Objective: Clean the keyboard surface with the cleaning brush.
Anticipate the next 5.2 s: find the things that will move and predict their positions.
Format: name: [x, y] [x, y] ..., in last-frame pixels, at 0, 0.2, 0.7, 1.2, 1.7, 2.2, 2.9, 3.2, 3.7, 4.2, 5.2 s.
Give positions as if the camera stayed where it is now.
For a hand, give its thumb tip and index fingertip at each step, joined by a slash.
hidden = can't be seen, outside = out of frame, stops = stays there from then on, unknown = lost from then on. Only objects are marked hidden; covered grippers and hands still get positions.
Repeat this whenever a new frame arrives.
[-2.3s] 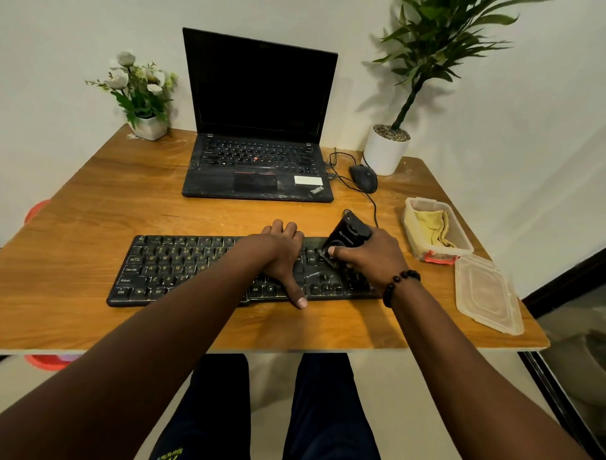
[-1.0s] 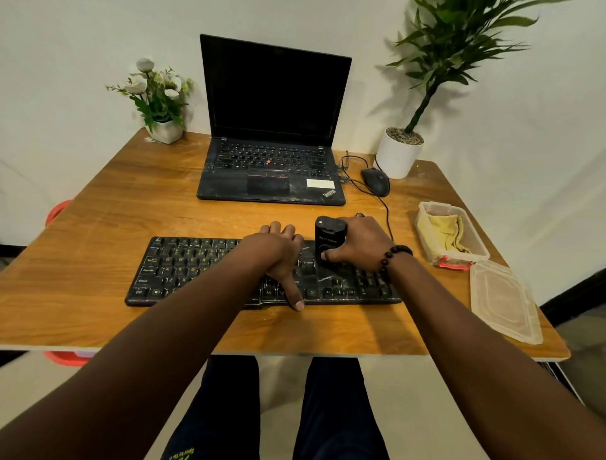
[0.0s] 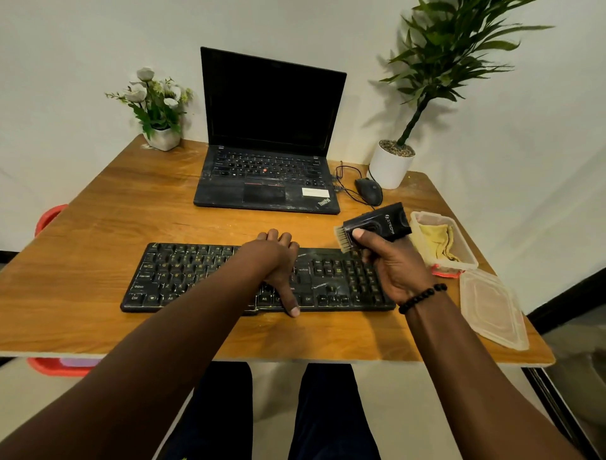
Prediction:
black cleaning brush: [374, 227] [368, 239] [350, 247] [353, 242] [379, 249] [360, 258] [380, 276] [382, 287] [362, 303] [371, 281] [356, 268]
right hand: [357, 234]/[357, 222] [344, 249]/[351, 236] [338, 268]/[342, 249] [334, 259]/[340, 243] [368, 250]/[367, 251] [346, 267]/[360, 249] [359, 281]/[378, 271] [358, 288]/[375, 283] [341, 305]/[353, 300] [350, 283]/[364, 280] [335, 274]/[350, 269]

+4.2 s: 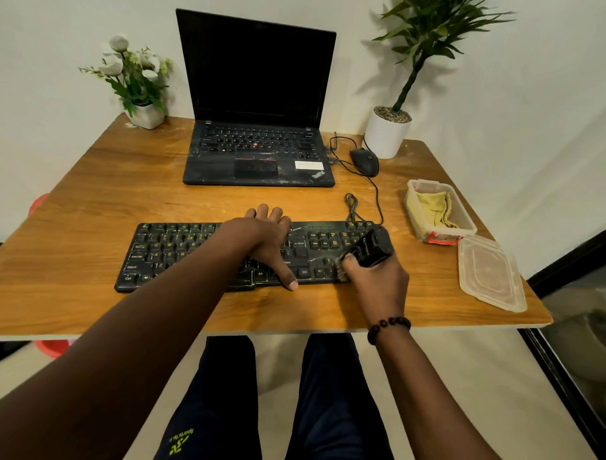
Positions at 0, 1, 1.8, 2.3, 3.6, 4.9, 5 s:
black cleaning brush: [367, 250] [352, 237] [331, 234] [343, 255] [348, 230] [346, 190] [347, 191]
black external keyboard: [255, 255] [255, 254] [257, 253] [256, 254] [256, 254] [262, 254] [274, 251]
left hand: [292, 287]/[287, 221] [293, 287]/[289, 219] [294, 286]/[289, 218] [293, 285]/[289, 218] [292, 287]/[289, 220] [300, 283]/[292, 217] [312, 281]/[299, 216]
right hand: [346, 253]/[360, 250] [330, 245]/[345, 240] [312, 244]/[327, 226] [323, 267]/[336, 253] [335, 247]/[341, 223] [336, 203]/[347, 181] [335, 203]/[347, 183]

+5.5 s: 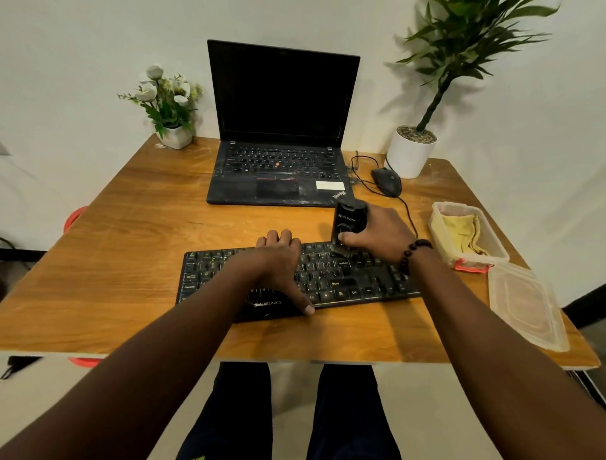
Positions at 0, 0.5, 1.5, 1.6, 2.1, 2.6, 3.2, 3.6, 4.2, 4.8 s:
black cleaning brush: [348, 224] [347, 215] [331, 228] [336, 222] [330, 221] [347, 237] [361, 247] [342, 232] [336, 233] [358, 273]
right hand: [338, 239]/[346, 211] [342, 232]/[345, 205] [320, 240]/[329, 220] [324, 234]/[336, 213] [318, 236]/[327, 212] [335, 257]/[344, 230] [347, 259]/[359, 242] [326, 242]/[343, 226] [324, 249]/[337, 223] [341, 280]/[356, 267]

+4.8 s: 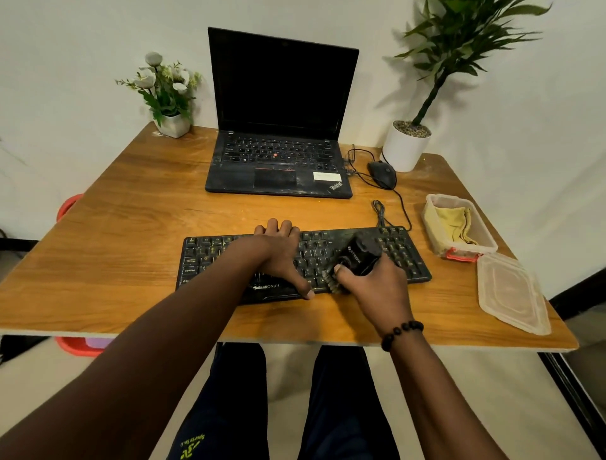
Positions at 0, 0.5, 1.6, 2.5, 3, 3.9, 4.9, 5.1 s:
black cleaning brush: [354, 259] [384, 267] [345, 254] [336, 238] [329, 223] [324, 225] [320, 215] [316, 211]
left hand: [311, 295]/[298, 234] [310, 296]/[298, 233] [310, 296]/[299, 233] [310, 296]/[299, 232] [310, 296]/[299, 234] [311, 296]/[300, 231] [311, 295]/[299, 230] [313, 297]/[293, 219]
right hand: [338, 266]/[353, 254] [362, 265]/[380, 260] [334, 273]/[333, 245] [328, 256]/[326, 227] [322, 244]/[324, 217] [316, 242]/[319, 214] [314, 232]/[314, 207] [311, 228]/[312, 201]

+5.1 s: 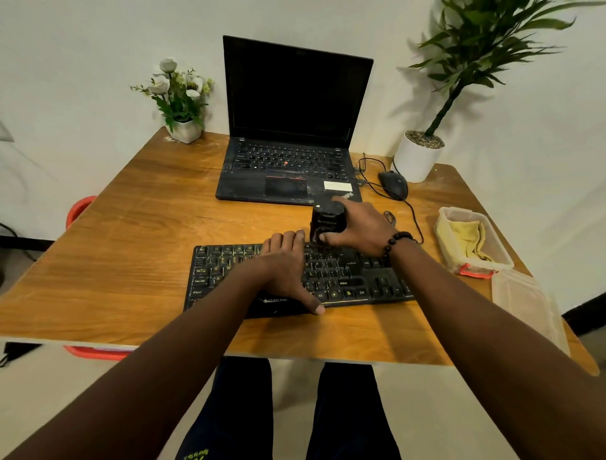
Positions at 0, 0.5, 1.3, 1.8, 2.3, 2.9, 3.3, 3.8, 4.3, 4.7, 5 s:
black cleaning brush: [328, 223] [330, 217] [320, 226] [310, 227] [312, 226] [324, 226] [323, 234] [319, 232] [335, 228] [340, 244] [341, 246]
left hand: [323, 312]/[304, 230] [292, 318]/[288, 242] stops
right hand: [322, 240]/[324, 213] [325, 234]/[329, 205] [317, 241]/[320, 212] [304, 244]/[310, 219] [301, 242]/[312, 224] [318, 243]/[324, 220] [323, 254]/[327, 233] [320, 252]/[322, 229] [321, 241]/[332, 220] [325, 257]/[334, 243] [324, 259]/[338, 256]

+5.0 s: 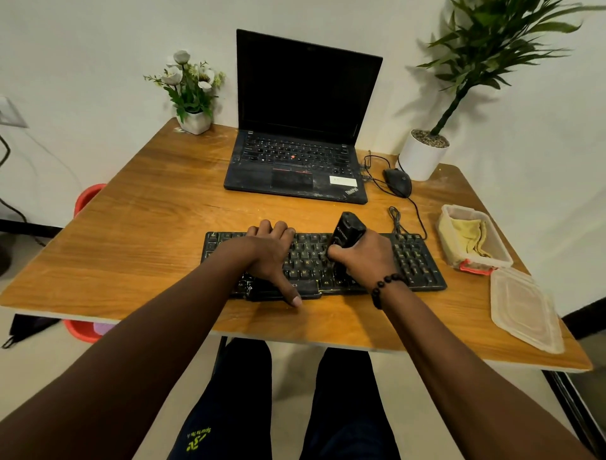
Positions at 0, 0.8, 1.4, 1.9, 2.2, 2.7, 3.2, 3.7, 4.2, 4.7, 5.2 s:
black cleaning brush: [346, 236] [354, 250] [358, 273] [370, 284] [352, 297] [348, 278] [340, 263] [344, 250] [328, 251] [328, 253] [325, 244]
right hand: [329, 248]/[343, 247] [335, 257]/[347, 260] [340, 279]/[351, 277] [348, 282]/[361, 282] [334, 291]/[347, 289] [328, 281]/[341, 279] [323, 266]/[334, 263] [326, 261]/[336, 257] [313, 264]/[319, 241] [319, 273]/[322, 253] [315, 261]/[315, 231]

